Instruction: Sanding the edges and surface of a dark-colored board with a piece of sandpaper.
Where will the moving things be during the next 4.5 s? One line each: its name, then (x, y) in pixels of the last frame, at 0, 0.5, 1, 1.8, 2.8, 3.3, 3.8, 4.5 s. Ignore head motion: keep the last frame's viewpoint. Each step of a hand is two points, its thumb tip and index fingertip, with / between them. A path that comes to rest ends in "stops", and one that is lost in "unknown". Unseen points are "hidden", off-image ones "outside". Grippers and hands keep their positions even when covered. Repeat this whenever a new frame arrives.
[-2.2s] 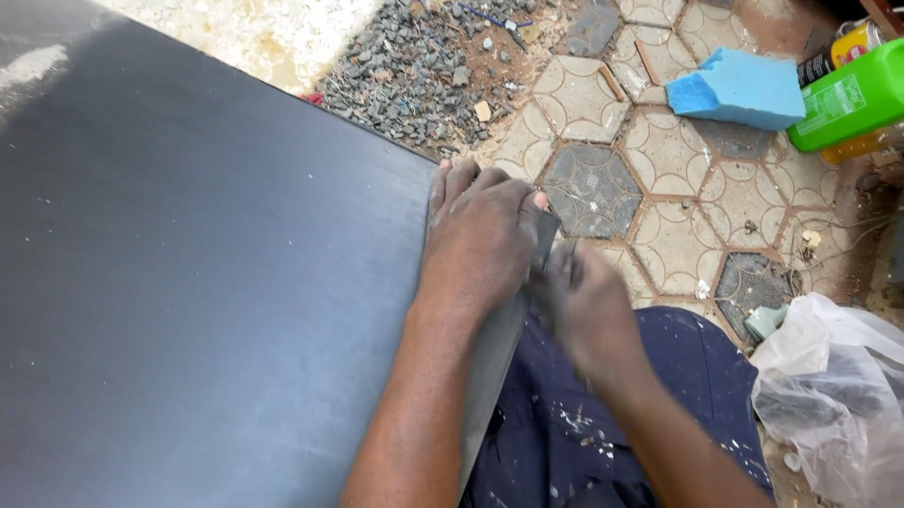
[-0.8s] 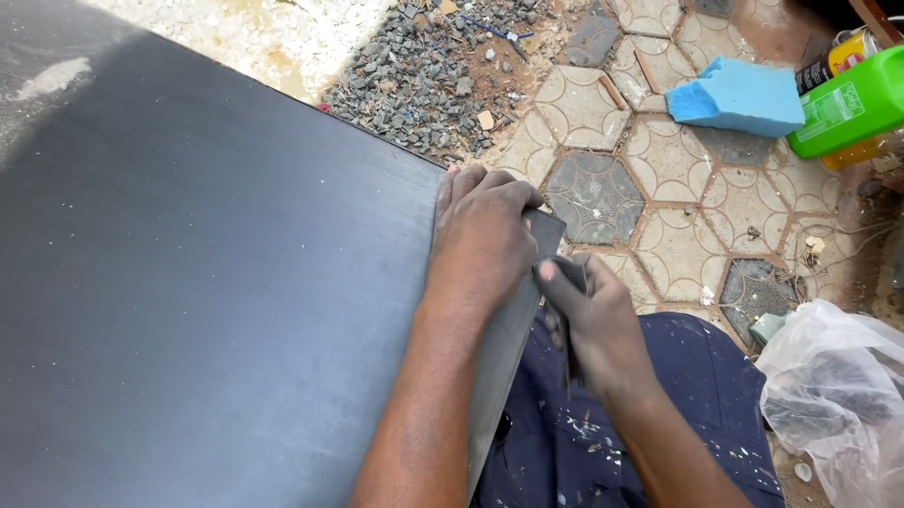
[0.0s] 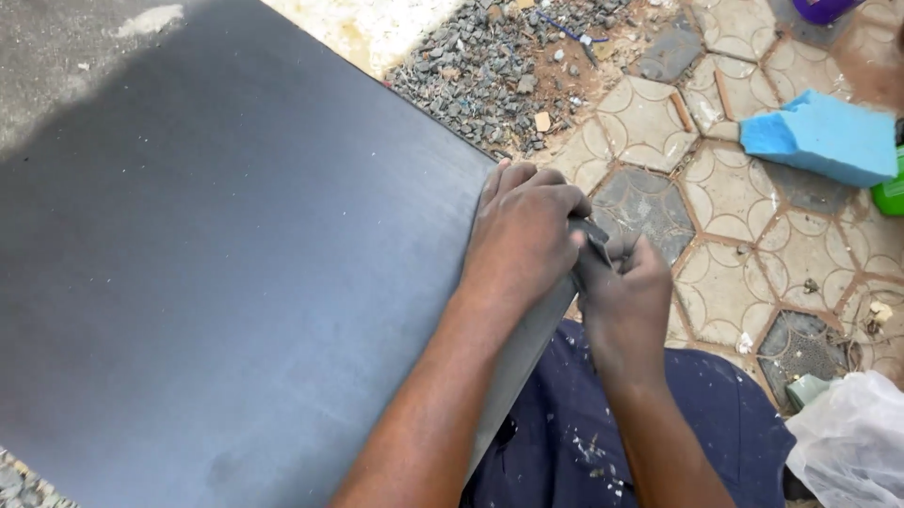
folded dark gray sandpaper with purple backing: (596, 251) (590, 302) (604, 235) (590, 320) (610, 306) (581, 320) (577, 357) (643, 314)
left hand: (576, 242)/(584, 217) (563, 221)/(589, 217) (580, 228)/(592, 214) (571, 240)/(591, 225) (582, 279)/(595, 225) (569, 274)/(591, 222) (569, 279)/(589, 244) (561, 248)/(566, 243)
right hand: (579, 238)/(590, 264) (573, 286)/(586, 314) (585, 226)/(603, 251) (576, 290)/(586, 321) (627, 280)/(636, 284) (572, 321)/(590, 299) (599, 308)/(590, 294) (636, 239)/(625, 246)

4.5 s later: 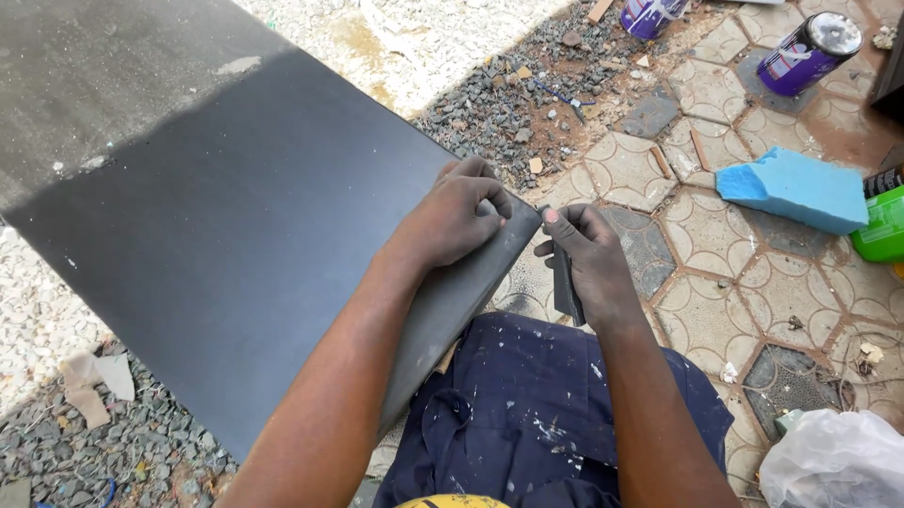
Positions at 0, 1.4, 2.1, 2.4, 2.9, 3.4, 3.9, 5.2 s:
folded dark gray sandpaper with purple backing: (565, 275) (555, 278) (555, 274) (558, 274) (531, 278) (527, 289) (529, 280) (545, 279)
left hand: (499, 224)/(502, 220) (513, 239)/(513, 245) (521, 237)/(514, 238) (519, 224)/(512, 225) (507, 186)/(506, 183) (503, 199)/(507, 194) (509, 201)/(505, 204) (527, 212)/(512, 211)
right hand: (550, 212)/(551, 224) (543, 216)/(548, 231) (551, 212)/(550, 225) (559, 209)/(552, 225) (525, 234)/(537, 245) (513, 252)/(525, 266) (508, 246)/(519, 246) (543, 234)/(544, 258)

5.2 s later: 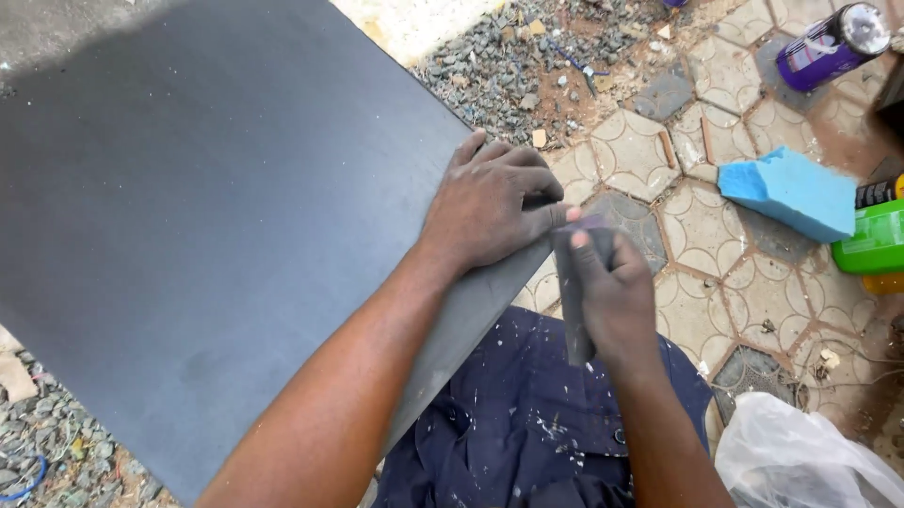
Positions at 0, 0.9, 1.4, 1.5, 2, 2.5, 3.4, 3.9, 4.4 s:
folded dark gray sandpaper with purple backing: (575, 286) (586, 216) (587, 209) (581, 207) (577, 215) (586, 195) (577, 232) (600, 257) (558, 271)
left hand: (575, 209)/(550, 201) (592, 202)/(591, 180) (595, 189)/(592, 196) (586, 183)/(579, 203) (594, 201)/(581, 214) (573, 163)/(577, 157) (585, 157)/(587, 126) (562, 199)/(571, 177) (570, 210)/(543, 176)
right hand: (582, 235)/(576, 262) (607, 197)/(588, 218) (594, 202)/(591, 229) (599, 200)/(588, 229) (581, 221)/(587, 231) (642, 212)/(656, 206) (602, 211)/(596, 234) (609, 246)/(634, 237) (542, 283)/(554, 275)

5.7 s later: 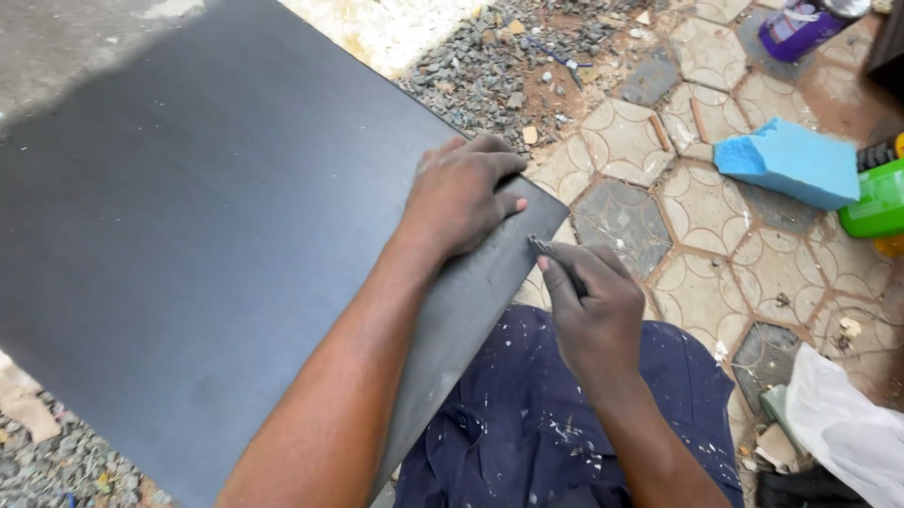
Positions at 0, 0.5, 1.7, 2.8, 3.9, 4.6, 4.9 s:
folded dark gray sandpaper with purple backing: (557, 261) (543, 251) (555, 246) (545, 243) (562, 275) (544, 278) (533, 276)
left hand: (525, 202)/(523, 173) (513, 191)/(528, 185) (517, 189)/(527, 183) (516, 192)/(523, 190) (498, 184)/(524, 189) (507, 180)/(526, 189) (522, 187)/(525, 186)
right hand: (549, 257)/(548, 253) (537, 242)/(529, 235) (536, 244)/(542, 233) (530, 245)/(533, 231) (542, 267)/(546, 259) (526, 266)/(528, 265) (518, 267)/(519, 263)

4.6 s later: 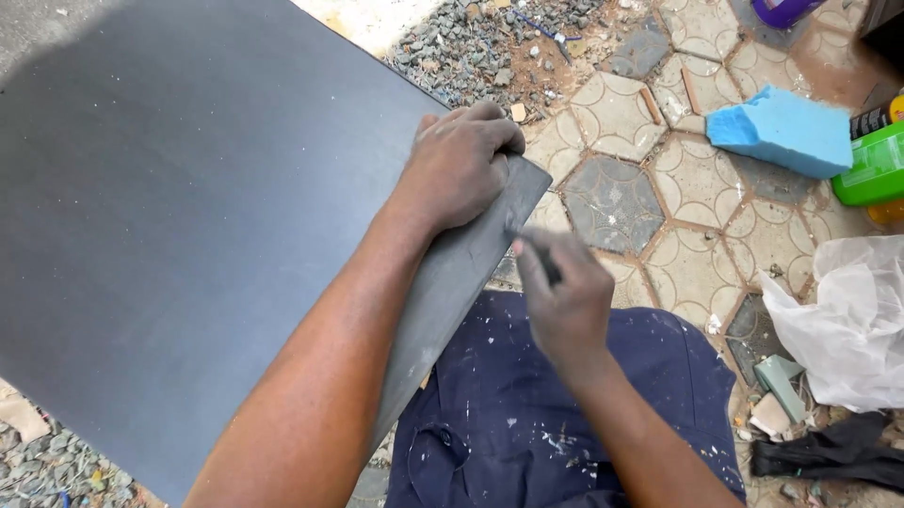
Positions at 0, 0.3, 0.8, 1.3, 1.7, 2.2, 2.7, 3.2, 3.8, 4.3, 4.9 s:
folded dark gray sandpaper with purple backing: (537, 254) (526, 252) (540, 188) (543, 220) (525, 201) (532, 224) (537, 228) (548, 255) (535, 230) (546, 258) (531, 242)
left hand: (496, 154)/(517, 163) (512, 161)/(515, 160) (508, 155)/(516, 164) (497, 148)/(522, 163) (479, 150)/(526, 168) (484, 149)/(523, 152) (487, 157)/(527, 155) (486, 155)/(523, 155) (510, 169)/(521, 163) (508, 170)/(517, 164) (510, 161)/(516, 158)
right hand: (518, 242)/(520, 241) (510, 243)/(511, 239) (529, 184)/(527, 186) (530, 213)/(520, 204) (513, 197)/(508, 191) (514, 224)/(522, 218) (519, 229)/(521, 208) (542, 208)/(546, 195) (524, 218)/(528, 232) (525, 228)/(537, 228) (506, 237)/(513, 244)

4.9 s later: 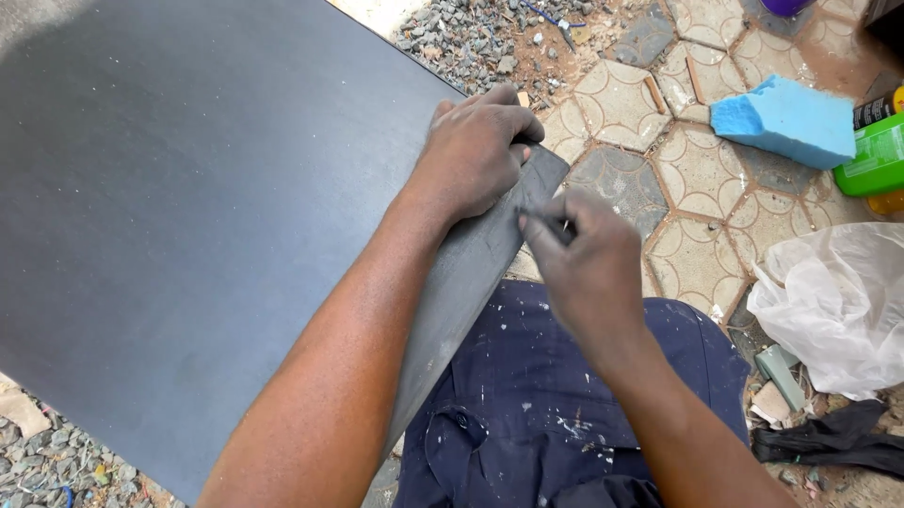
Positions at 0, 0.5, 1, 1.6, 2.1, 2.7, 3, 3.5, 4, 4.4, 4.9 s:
folded dark gray sandpaper with purple backing: (552, 229) (569, 182) (555, 258) (561, 244) (558, 238) (559, 220) (556, 213) (554, 219) (535, 187) (548, 208) (555, 211)
left hand: (527, 147)/(533, 144) (527, 151)/(530, 147) (539, 157)/(529, 147) (529, 144)/(538, 147) (526, 150)/(534, 150) (546, 140)/(538, 163) (559, 114)/(539, 155) (557, 103)/(531, 158) (557, 97)/(523, 169) (562, 93)/(523, 174) (564, 93)/(536, 160)
right hand: (527, 224)/(535, 231) (551, 183)/(566, 196) (557, 215)/(560, 214) (555, 188)/(563, 201) (545, 198)/(558, 220) (536, 210)/(550, 213) (539, 207)/(550, 215) (538, 211)/(547, 221) (520, 178)/(522, 185) (537, 197)/(542, 204) (541, 205)/(548, 215)

